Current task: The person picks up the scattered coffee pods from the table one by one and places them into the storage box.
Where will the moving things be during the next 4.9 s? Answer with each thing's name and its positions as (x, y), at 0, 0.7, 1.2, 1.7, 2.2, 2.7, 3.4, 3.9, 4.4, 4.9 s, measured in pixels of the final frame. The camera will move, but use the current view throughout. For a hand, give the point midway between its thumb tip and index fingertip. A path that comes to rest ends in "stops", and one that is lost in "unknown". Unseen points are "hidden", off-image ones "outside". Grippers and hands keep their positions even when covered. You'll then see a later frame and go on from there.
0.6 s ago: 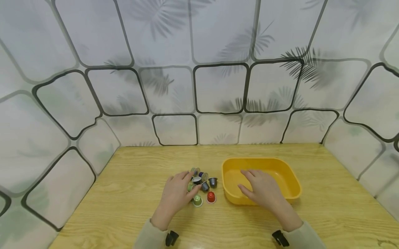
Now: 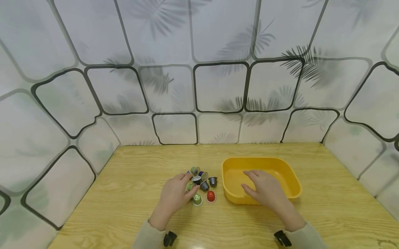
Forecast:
left hand: (196, 181) (191, 181) (190, 183) stops
right hand: (243, 179) (253, 180) (265, 179) (273, 178) (281, 176) (285, 176) (292, 174) (293, 174) (294, 175) (293, 178)

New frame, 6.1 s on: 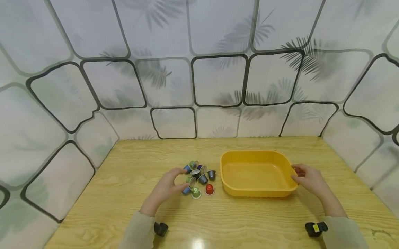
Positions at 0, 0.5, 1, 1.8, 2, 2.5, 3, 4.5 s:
left hand: (188, 177) (188, 177) (188, 179) (189, 186) stops

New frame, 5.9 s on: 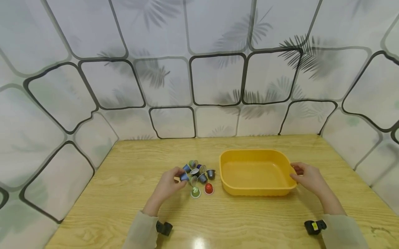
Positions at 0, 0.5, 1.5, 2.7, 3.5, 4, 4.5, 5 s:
blue coffee pod: (185, 178) (184, 174) (198, 169) (225, 169) (242, 170) (249, 171) (260, 172) (269, 174)
left hand: (186, 177) (186, 173) (200, 169) (227, 168) (243, 169) (251, 170) (262, 173) (271, 174)

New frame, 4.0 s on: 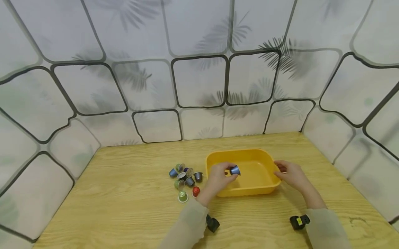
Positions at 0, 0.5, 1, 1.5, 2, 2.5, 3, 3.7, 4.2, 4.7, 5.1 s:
blue coffee pod: (235, 171) (246, 172) (254, 173) (261, 173) (264, 172) (262, 174) (261, 178) (261, 180) stops
left hand: (237, 170) (247, 173) (256, 173) (263, 174) (266, 172) (263, 176) (262, 180) stops

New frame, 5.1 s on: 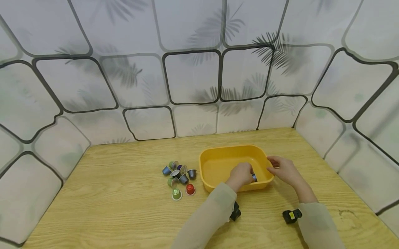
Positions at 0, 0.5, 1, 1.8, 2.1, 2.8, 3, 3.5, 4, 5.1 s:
left hand: (253, 178) (254, 178) (254, 178) (255, 178) (255, 178) (256, 177) (255, 178) (255, 176) (256, 170) (236, 159)

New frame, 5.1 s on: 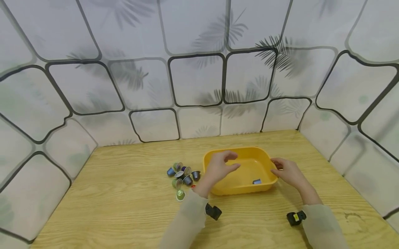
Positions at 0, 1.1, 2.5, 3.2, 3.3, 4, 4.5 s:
left hand: (239, 160) (211, 158) (178, 161) (177, 165) (177, 166) (177, 172) (177, 176)

